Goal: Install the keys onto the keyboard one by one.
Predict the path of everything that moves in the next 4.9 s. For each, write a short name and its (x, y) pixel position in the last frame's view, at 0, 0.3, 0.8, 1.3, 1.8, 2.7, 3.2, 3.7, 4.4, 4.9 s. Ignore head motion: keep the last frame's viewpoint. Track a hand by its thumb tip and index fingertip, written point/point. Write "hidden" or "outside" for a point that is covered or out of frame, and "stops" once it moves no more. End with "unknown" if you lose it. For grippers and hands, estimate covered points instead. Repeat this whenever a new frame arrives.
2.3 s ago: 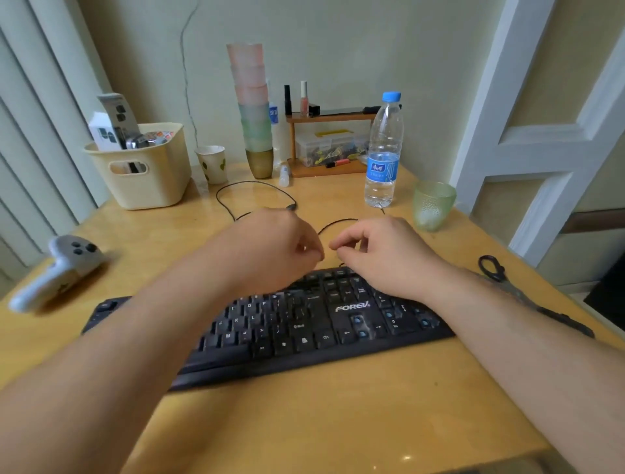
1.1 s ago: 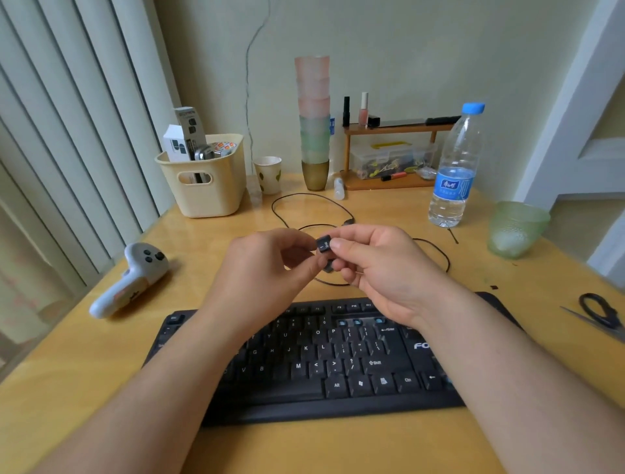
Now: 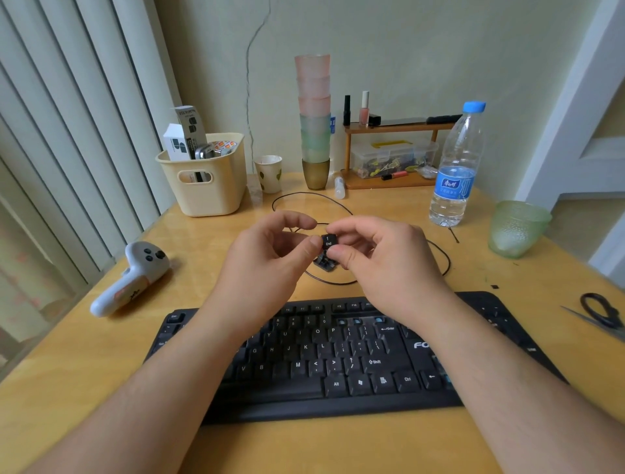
small black keycap: (329, 241) (328, 247) (527, 316) (539, 399) (536, 399) (567, 425) (530, 410) (530, 410) hidden hidden
left hand: (317, 237)/(315, 226) (318, 240)/(314, 227) (437, 351)/(442, 322) (475, 397)/(472, 340) (483, 399)/(481, 347) (477, 396)/(482, 356) (475, 380)/(478, 330) (428, 328)/(416, 318) (298, 257)/(303, 254) (301, 270)/(312, 266)
right hand: (331, 249)/(325, 229) (329, 254)/(321, 237) (489, 297)/(483, 287) (479, 360)/(479, 350) (475, 359)/(475, 353) (496, 374)/(484, 374) (515, 369)/(483, 336) (454, 294)/(433, 285) (315, 263)/(306, 249) (337, 291)/(325, 287)

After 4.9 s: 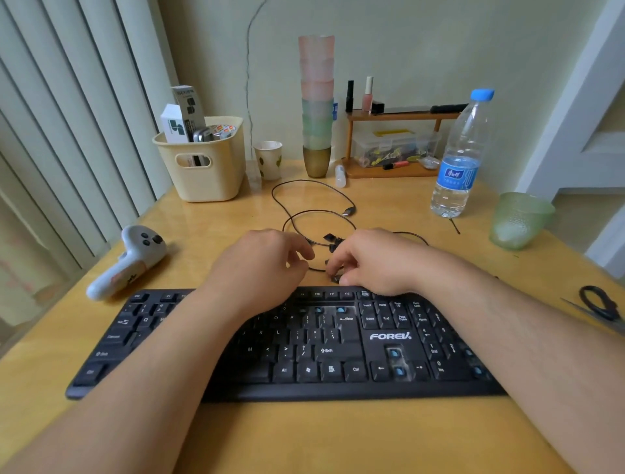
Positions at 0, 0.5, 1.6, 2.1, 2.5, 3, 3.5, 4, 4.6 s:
small black keycap: (337, 277) (355, 252) (352, 248) (357, 245) (348, 244) (318, 272) (303, 298) (309, 300) (310, 307)
left hand: (302, 257)/(314, 254) (351, 253)/(350, 253) (345, 256)/(337, 227) (345, 249)/(350, 251) (337, 248)/(335, 248) (296, 261)/(300, 263) (267, 274)/(274, 272) (280, 285)/(289, 281) (285, 289)/(297, 285)
right hand: (338, 279)/(325, 275) (353, 258)/(343, 247) (348, 254)/(344, 236) (360, 248)/(342, 231) (344, 257)/(335, 234) (322, 274)/(301, 258) (300, 298)/(294, 302) (321, 294)/(295, 300) (314, 313)/(291, 310)

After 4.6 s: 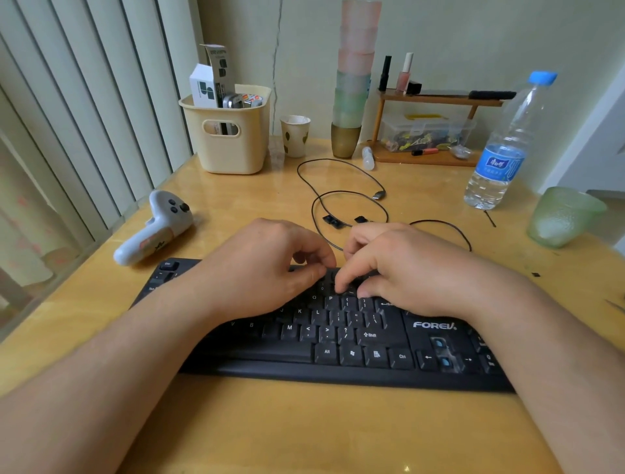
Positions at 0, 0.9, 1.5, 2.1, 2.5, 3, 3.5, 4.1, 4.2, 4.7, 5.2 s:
small black keycap: (350, 289) (349, 246) (343, 278) (341, 289) (342, 290) (335, 288) (342, 293) (340, 293) (344, 287) (336, 289) (336, 288)
left hand: (327, 268)/(339, 265) (337, 243)/(342, 249) (326, 263)/(336, 260) (343, 283)/(334, 280) (342, 282)/(336, 281) (337, 279)/(328, 281) (342, 288)/(335, 285) (341, 282)/(337, 283) (336, 274)/(336, 274) (311, 268)/(327, 268) (319, 271)/(333, 268)
right hand: (353, 295)/(330, 290) (354, 258)/(343, 237) (343, 283)/(340, 276) (339, 292)/(342, 291) (357, 289)/(333, 291) (335, 285)/(327, 286) (359, 284)/(335, 295) (358, 281)/(329, 291) (352, 281)/(333, 281) (337, 285)/(322, 279) (335, 284)/(334, 287)

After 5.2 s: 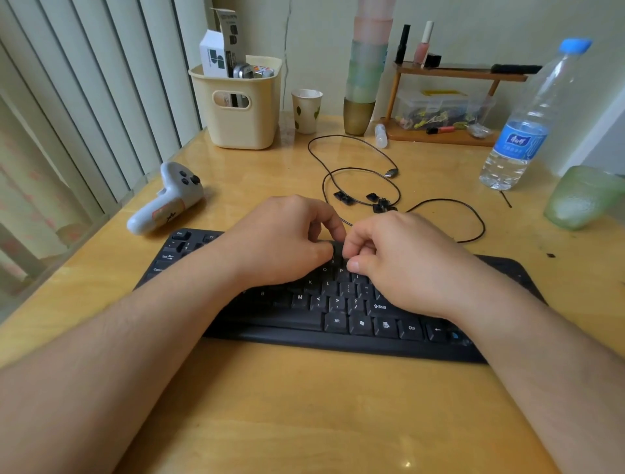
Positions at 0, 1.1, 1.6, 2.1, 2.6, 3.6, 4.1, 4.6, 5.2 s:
left hand: (329, 244)/(344, 241) (330, 244)/(342, 247) (338, 248)/(347, 253) (360, 253)/(341, 253) (353, 263)/(348, 257) (352, 249)/(347, 255) (351, 248)/(342, 252) (353, 247)/(347, 252) (360, 253)/(355, 256)
right hand: (346, 258)/(344, 260) (342, 249)/(355, 255) (338, 253)/(360, 252) (346, 248)/(364, 252) (348, 265)/(355, 263) (350, 254)/(361, 264) (352, 245)/(362, 260) (354, 244)/(361, 260) (352, 262)/(348, 262)

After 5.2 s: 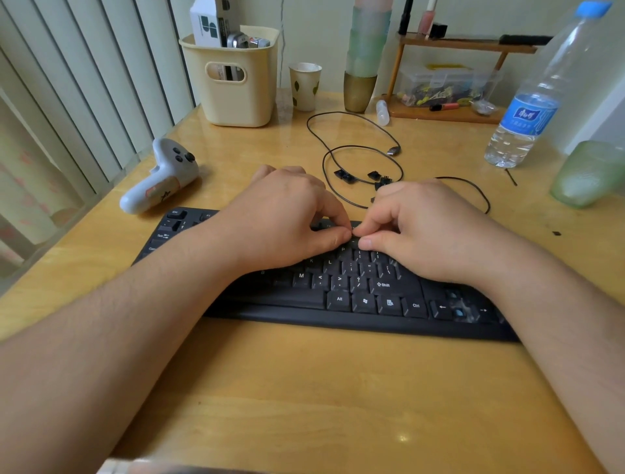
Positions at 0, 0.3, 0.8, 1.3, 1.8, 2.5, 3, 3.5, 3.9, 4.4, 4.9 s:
wide black backspace keycap: hidden hidden hidden hidden (380, 194) (353, 195) (366, 175) (359, 176) (386, 189) (392, 243) (396, 243)
left hand: (364, 229)/(358, 234) (361, 228)/(356, 233) (348, 216)/(347, 219) (343, 220)/(358, 220) (347, 220)/(352, 225) (358, 204)/(346, 191) (358, 204)/(356, 183) (350, 190)/(347, 177) (359, 211)/(362, 194) (367, 237)/(394, 226) (369, 244)/(402, 229)
right hand: (354, 240)/(351, 240) (353, 232)/(357, 242) (365, 220)/(347, 229) (391, 217)/(355, 233) (374, 200)/(363, 190) (367, 187)/(353, 183) (355, 195)/(369, 166) (358, 196)/(364, 165) (390, 199)/(386, 182) (394, 246)/(402, 245) (397, 236)/(396, 241)

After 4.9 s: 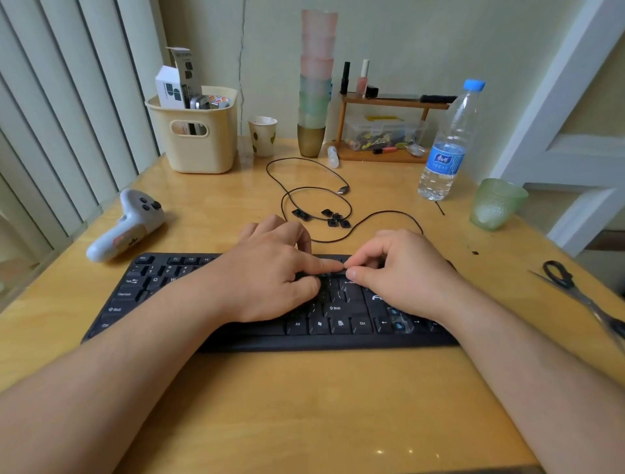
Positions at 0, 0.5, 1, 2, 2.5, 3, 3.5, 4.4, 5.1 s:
left hand: (319, 274)/(348, 259) (330, 267)/(343, 259) (345, 266)/(343, 254) (329, 260)/(347, 252) (326, 266)/(348, 259) (338, 274)/(344, 269) (343, 274)/(352, 261) (286, 216)/(298, 214) (348, 226)/(345, 214)
right hand: (344, 265)/(344, 270) (353, 266)/(345, 273) (350, 273)/(341, 274) (355, 272)/(349, 277) (361, 274)/(345, 281) (358, 283)/(335, 283) (368, 225)/(348, 228) (305, 206)/(305, 209) (360, 216)/(345, 208)

